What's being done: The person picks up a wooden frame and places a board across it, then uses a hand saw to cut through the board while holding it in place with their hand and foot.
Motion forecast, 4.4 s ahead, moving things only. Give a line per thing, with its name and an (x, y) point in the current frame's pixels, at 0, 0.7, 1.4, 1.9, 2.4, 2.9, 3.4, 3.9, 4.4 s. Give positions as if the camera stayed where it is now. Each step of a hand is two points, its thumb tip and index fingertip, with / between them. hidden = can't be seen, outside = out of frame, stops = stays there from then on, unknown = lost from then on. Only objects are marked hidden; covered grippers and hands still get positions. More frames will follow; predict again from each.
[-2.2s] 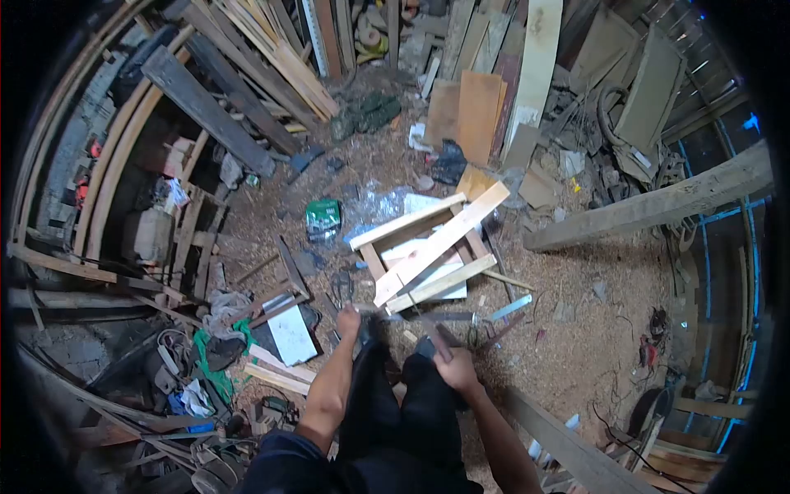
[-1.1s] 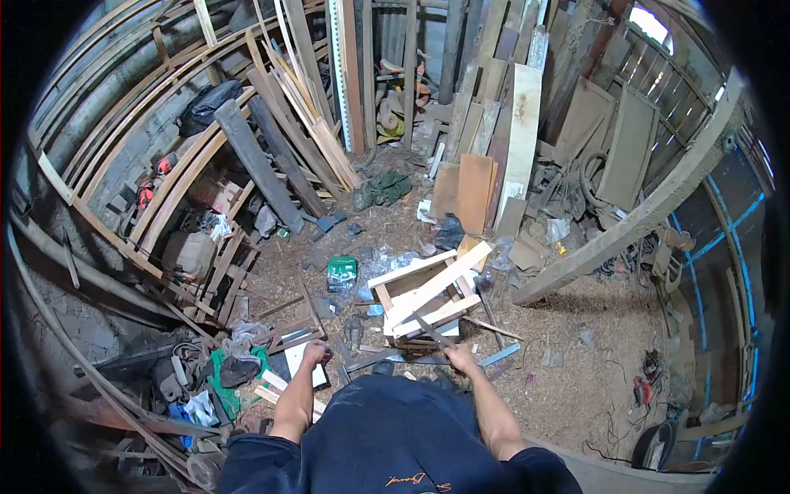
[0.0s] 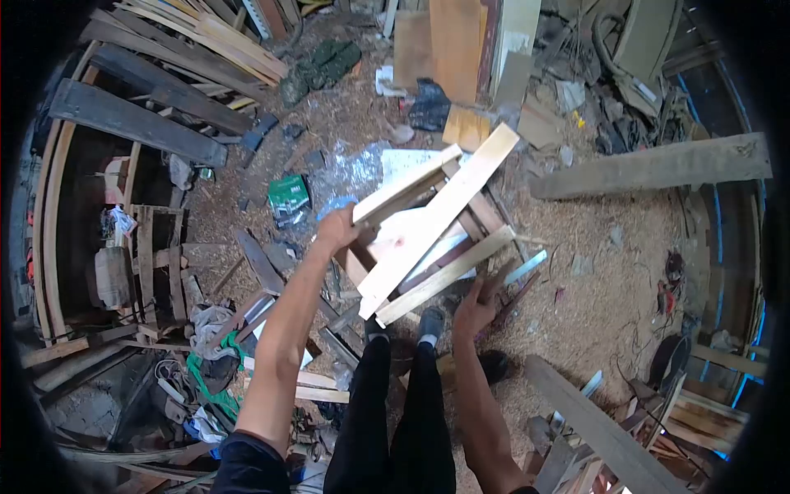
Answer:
hand saw with wooden handle: (494, 284) (487, 226) (487, 250) (481, 272) (504, 304) (428, 378) (426, 366) (397, 382) (409, 366)
wooden stool-like frame: (426, 237) (414, 236) (444, 236) (432, 241) (426, 244) stops
long pale wooden board: (438, 217) (414, 212) (458, 224) (457, 217) (453, 222) (449, 224) stops
left hand: (369, 226)/(353, 209) (359, 256)/(340, 253) (394, 215)/(379, 206) (358, 278)/(358, 285) (373, 305)/(374, 304) (319, 401)/(320, 394) (355, 430)/(362, 427) (363, 339)/(367, 339) (359, 290)/(373, 301)
right hand: (481, 278)/(481, 280) (471, 248)/(471, 239) (484, 269)/(487, 267) (477, 275)/(480, 271) (527, 363)/(522, 360) (454, 406)/(464, 392) (459, 366)/(472, 371) (431, 398)/(450, 408) (440, 413)/(446, 423)

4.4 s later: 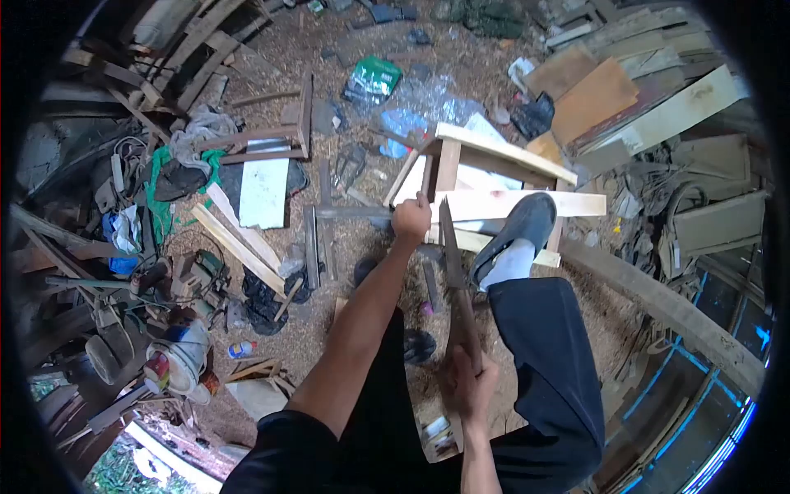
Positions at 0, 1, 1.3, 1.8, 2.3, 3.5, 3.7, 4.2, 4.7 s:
hand saw with wooden handle: (458, 287) (459, 268) (455, 261) (448, 236) (460, 268) (451, 265) (448, 217) stops
right hand: (459, 350)/(453, 364) (453, 318)/(449, 329) (448, 303)/(447, 316) (446, 288)/(446, 300) (459, 315)/(455, 332) (444, 313)/(442, 326) (440, 260)/(439, 271) stops

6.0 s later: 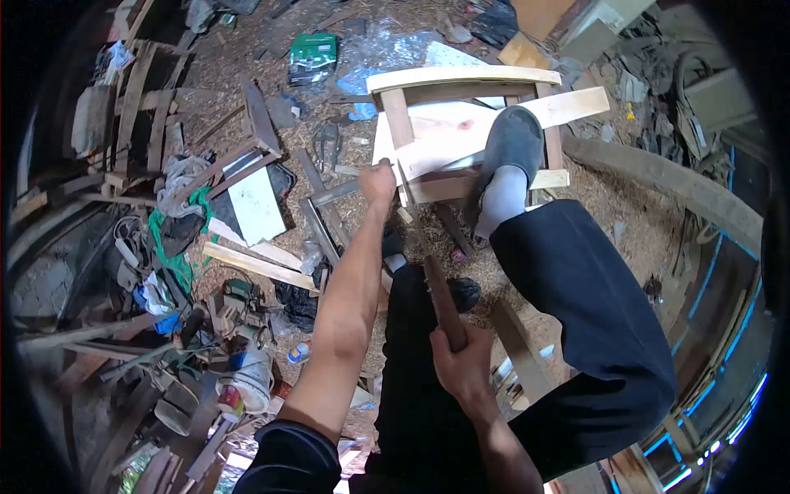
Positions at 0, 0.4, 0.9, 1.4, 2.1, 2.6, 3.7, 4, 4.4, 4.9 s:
hand saw with wooden handle: (428, 257) (444, 261) (410, 221) (387, 170) (407, 217) (396, 171) (397, 166) (416, 218) (410, 221) (404, 204)
long pale wooden board: (501, 130) (496, 128) (492, 131) (488, 131) (481, 130) (486, 130) (495, 125) (490, 126) (484, 130) (484, 132)
left hand: (384, 160)/(383, 173) (387, 157)/(390, 172) (391, 163)/(390, 174) (385, 161)/(385, 173) (380, 159)/(386, 172) (360, 145)/(381, 164) (360, 144)/(380, 163) (357, 147)/(379, 165) stops
right hand: (432, 332)/(436, 339) (453, 337)/(456, 343) (430, 279)/(433, 295) (405, 204)/(414, 228) (426, 279)/(431, 293) (414, 213)/(422, 229) (411, 201)/(420, 222) (427, 281)/(433, 296) (421, 274)/(428, 291) (426, 251)/(427, 269)

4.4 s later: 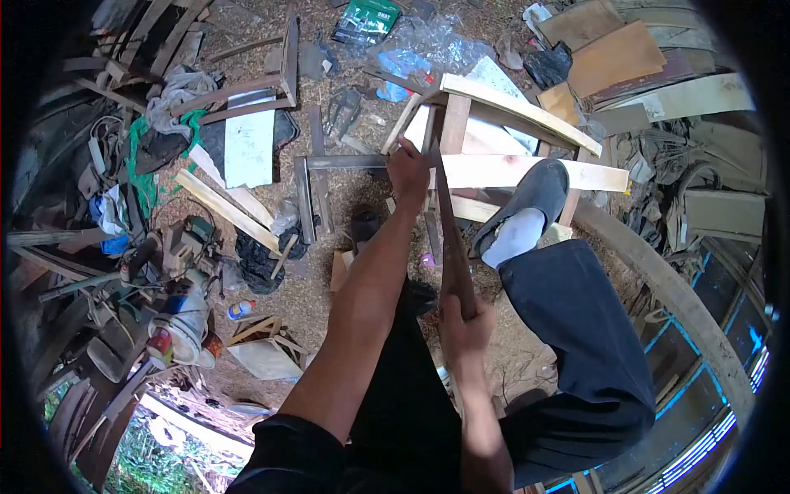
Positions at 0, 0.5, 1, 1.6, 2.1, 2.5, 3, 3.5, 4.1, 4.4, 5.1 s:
hand saw with wooden handle: (451, 235) (452, 217) (449, 223) (440, 166) (446, 185) (461, 248) (453, 244) (457, 233) (456, 229) (461, 222) (464, 233)
right hand: (447, 290)/(445, 307) (458, 270)/(452, 287) (460, 283)/(457, 302) (446, 206)/(444, 223) (458, 228)/(456, 242) (458, 308)/(449, 326) (454, 307)/(448, 325) (462, 294)/(456, 309) (466, 293)/(455, 300) (473, 287)/(466, 300) (470, 305)/(465, 321)

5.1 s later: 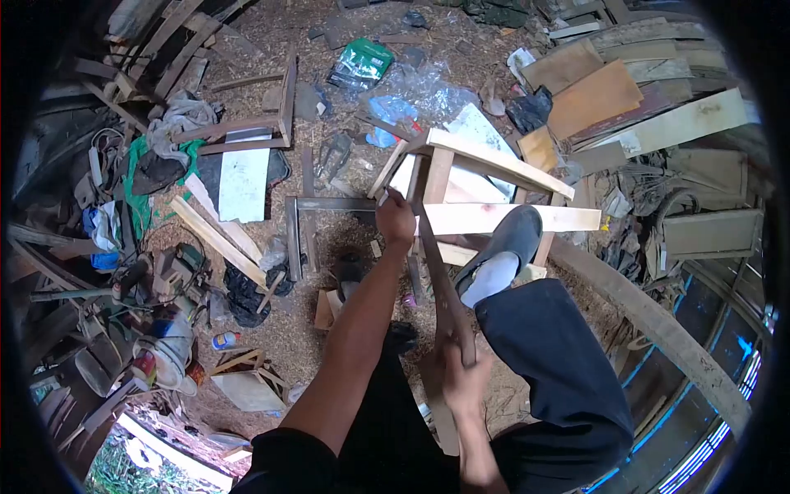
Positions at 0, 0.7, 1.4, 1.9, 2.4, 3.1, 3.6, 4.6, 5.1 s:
hand saw with wooden handle: (442, 278) (423, 236) (432, 271) (436, 280) (434, 267) (430, 255) (421, 227) (427, 249) (424, 249)
left hand: (394, 184)/(400, 205) (393, 190)/(400, 211) (390, 191)/(401, 212) (391, 188)/(400, 209) (390, 186)/(398, 205) (399, 199)/(400, 219) (388, 193)/(392, 211) stops
right hand: (448, 340)/(443, 354) (425, 288)/(421, 297) (439, 326)/(435, 337) (442, 334)/(438, 343) (440, 315)/(436, 323) (435, 321)/(430, 329) (424, 266)/(421, 275) (424, 295)/(426, 300) (424, 302)/(425, 312)

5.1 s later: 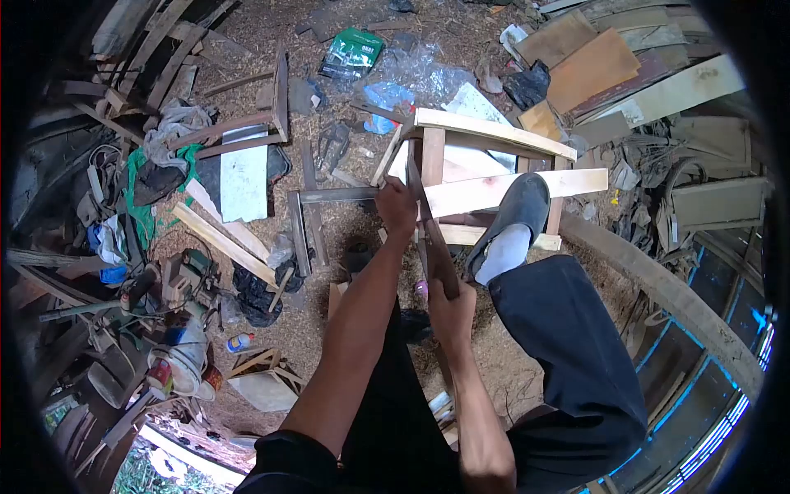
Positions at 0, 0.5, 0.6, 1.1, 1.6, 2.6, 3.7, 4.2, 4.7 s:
hand saw with wooden handle: (428, 227) (448, 267) (440, 246) (431, 228) (446, 268) (450, 283) (423, 205) stops
right hand: (433, 284)/(435, 294) (456, 326)/(456, 336) (444, 294)/(444, 304) (439, 286)/(441, 291) (452, 330)/(451, 342) (458, 343)/(457, 357) (430, 236)/(428, 247) (433, 249)/(432, 257) (438, 222)/(439, 228)

